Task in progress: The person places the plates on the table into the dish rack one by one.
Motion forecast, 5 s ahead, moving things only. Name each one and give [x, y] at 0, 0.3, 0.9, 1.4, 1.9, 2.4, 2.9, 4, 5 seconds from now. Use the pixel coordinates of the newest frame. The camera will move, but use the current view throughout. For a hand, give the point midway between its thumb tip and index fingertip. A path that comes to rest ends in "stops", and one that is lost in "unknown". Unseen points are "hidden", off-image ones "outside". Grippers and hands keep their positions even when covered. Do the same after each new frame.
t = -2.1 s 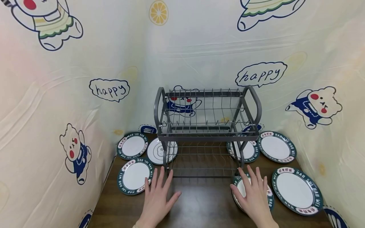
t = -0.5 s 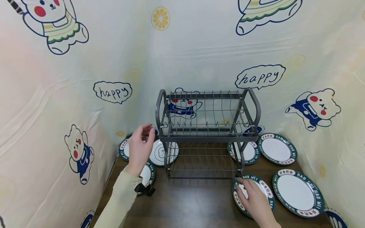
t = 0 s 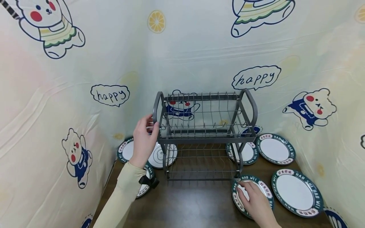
white plate with green lettered rim: [253, 198] [253, 198] [253, 198] [253, 198] [253, 198] [253, 198] [252, 198] [255, 199] [265, 199]
right hand: [233, 188] [235, 189] [246, 194] [262, 197] [271, 207] [271, 210] [267, 207] [271, 205] [285, 206]

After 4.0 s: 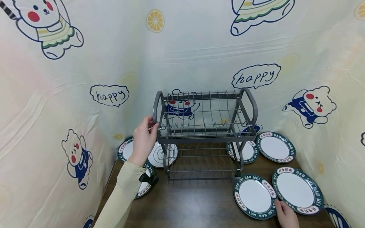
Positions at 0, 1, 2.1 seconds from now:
white plate with green lettered rim: [255, 197] [266, 197] [283, 182]
right hand: [272, 203] [286, 204] [305, 197]

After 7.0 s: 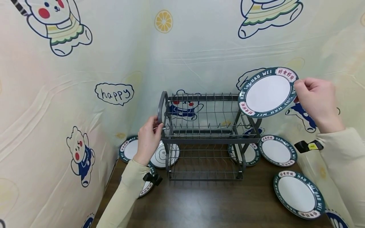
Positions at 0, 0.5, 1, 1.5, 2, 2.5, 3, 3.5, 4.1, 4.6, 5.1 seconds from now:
white plate with green lettered rim: [269, 92] [262, 95] [255, 99] [252, 101] [250, 103] stops
right hand: [291, 87] [281, 90] [273, 93] [267, 95] [263, 96] [261, 97] [264, 98] [279, 105] [278, 126] [283, 142] [290, 155]

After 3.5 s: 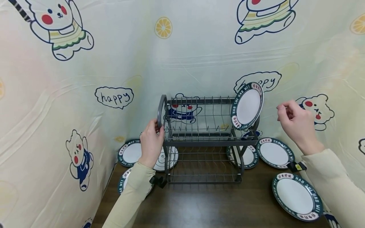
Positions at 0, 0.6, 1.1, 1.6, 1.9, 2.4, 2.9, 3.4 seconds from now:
right hand: [275, 108] [275, 128] [280, 144] [287, 156] [294, 163] [301, 175] [302, 182] [307, 189]

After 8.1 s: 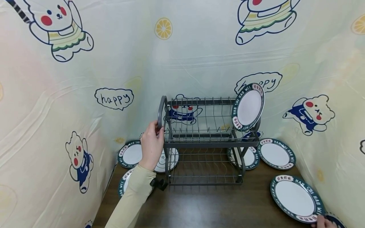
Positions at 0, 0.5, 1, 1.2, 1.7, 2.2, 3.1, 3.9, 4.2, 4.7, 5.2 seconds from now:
larger white plate with green lettered rim: hidden hidden [293, 187] [292, 185] [291, 179] [290, 176] [292, 169] [298, 162] [300, 160] [306, 154] [314, 147]

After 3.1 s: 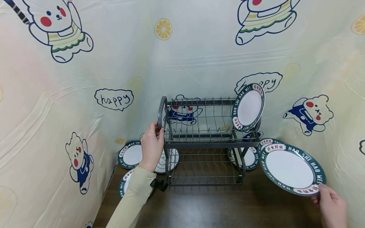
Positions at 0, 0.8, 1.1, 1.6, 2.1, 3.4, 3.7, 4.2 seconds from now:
larger white plate with green lettered rim: [293, 169] [299, 162] [300, 160] [307, 155] [315, 148] [308, 118] hidden hidden
right hand: [313, 188] [322, 180] [324, 179] unknown

